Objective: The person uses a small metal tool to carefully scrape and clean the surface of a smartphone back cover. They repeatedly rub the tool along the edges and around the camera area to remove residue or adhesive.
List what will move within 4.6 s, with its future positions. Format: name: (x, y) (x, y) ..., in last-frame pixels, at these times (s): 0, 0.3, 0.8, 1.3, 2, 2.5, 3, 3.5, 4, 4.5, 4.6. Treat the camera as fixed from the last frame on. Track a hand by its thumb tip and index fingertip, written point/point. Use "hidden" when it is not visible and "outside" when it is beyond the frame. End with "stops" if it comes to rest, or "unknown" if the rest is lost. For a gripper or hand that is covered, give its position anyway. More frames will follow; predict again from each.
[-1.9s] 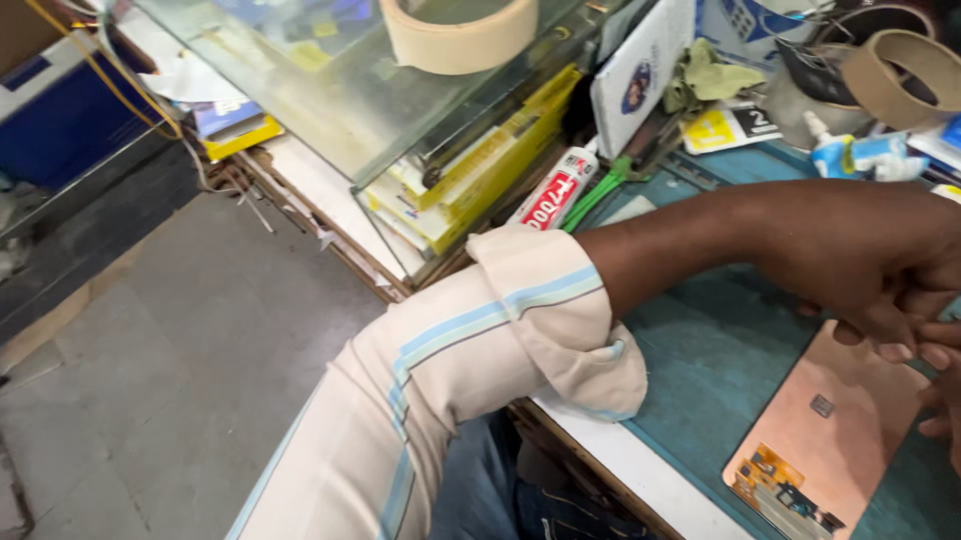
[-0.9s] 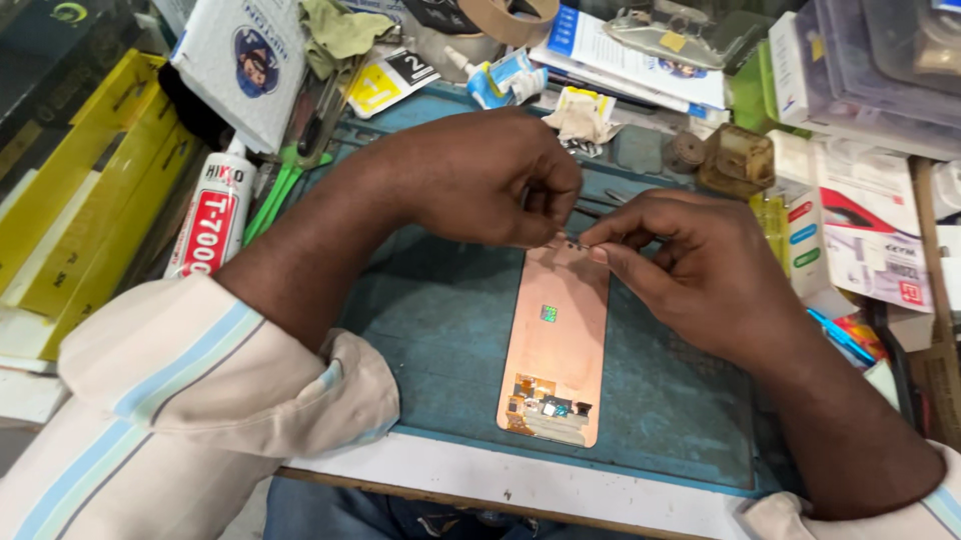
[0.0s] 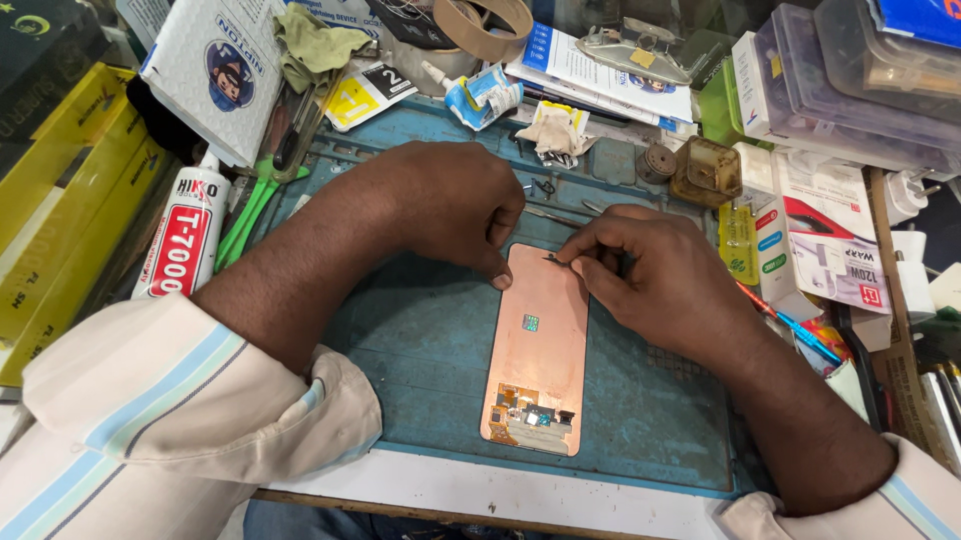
small metal scraper blade: (557, 260) (555, 262) (555, 262) (555, 254) (536, 254) (534, 263) (519, 301) (513, 321) (510, 324) (507, 343) (509, 355)
left hand: (492, 291)/(477, 247) (492, 292)/(477, 249) (493, 290)/(478, 247) (494, 291)/(479, 249) (492, 288)/(480, 247) (491, 280)/(481, 246) (506, 265)/(484, 239) (508, 267)/(484, 240) (507, 268)/(485, 239) (511, 266)/(492, 234) (511, 266)/(492, 234)
right hand: (582, 266)/(571, 256) (580, 266)/(568, 258) (576, 263)/(566, 258) (569, 254)/(559, 248) (555, 254)/(544, 250) (552, 264)/(544, 260) (543, 301)/(533, 297) (539, 315)/(526, 311) (535, 327)/(523, 321) (535, 346)/(523, 340) (535, 353)/(523, 350)

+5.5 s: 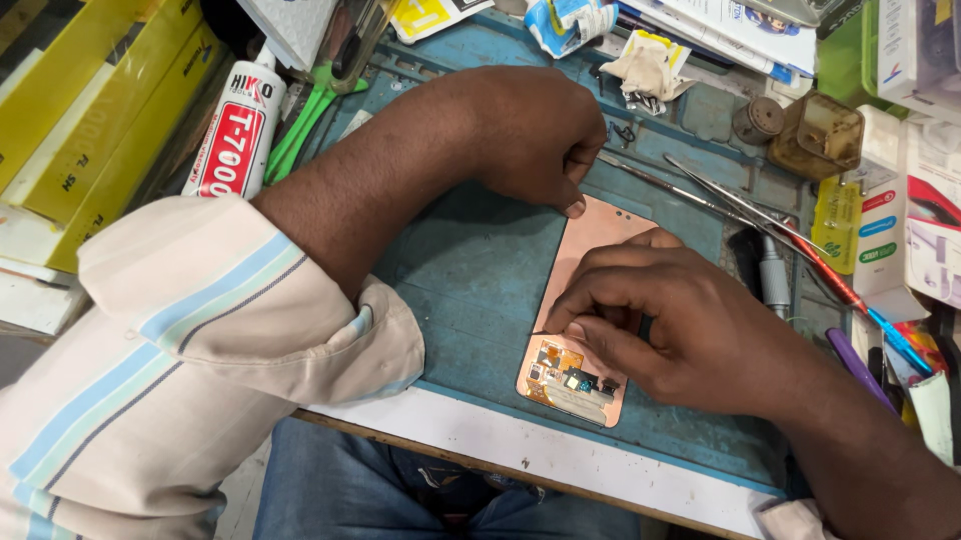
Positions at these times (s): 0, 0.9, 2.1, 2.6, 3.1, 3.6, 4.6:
small metal scraper blade: (544, 333) (539, 364) (579, 284) (583, 293) (584, 276) stops
left hand: (568, 216)/(550, 182) (575, 216)/(553, 183) (560, 190)/(553, 175) (553, 231)/(541, 183) stops
right hand: (570, 337)/(553, 332) (570, 368)/(551, 365) (614, 288)/(592, 279) (615, 299)/(599, 294) (613, 275)/(602, 272) stops

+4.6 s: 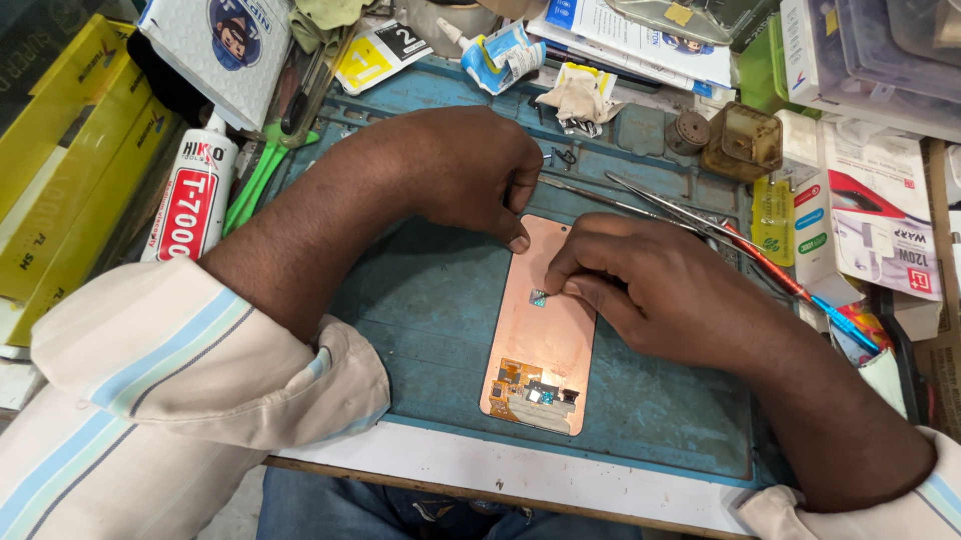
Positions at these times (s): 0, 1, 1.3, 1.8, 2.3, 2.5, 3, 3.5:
copper-colored smartphone panel: (542, 326) (519, 294) stops
small metal scraper blade: (542, 297) (548, 295) (552, 306) (549, 333) (550, 335) (549, 328) (547, 326) (546, 311)
left hand: (511, 253)/(499, 210) (472, 234)/(491, 182) (485, 258)/(469, 195) (480, 258)/(469, 196) (480, 258)/(469, 197) (482, 260)/(471, 197) (483, 257)/(473, 195) (483, 252)/(469, 195)
right hand: (569, 293)/(558, 285) (576, 293)/(565, 286) (581, 304)/(563, 293) (578, 328)/(564, 319) (580, 331)/(565, 325) (581, 331)/(564, 319) (578, 327)/(564, 321) (579, 316)/(561, 303)

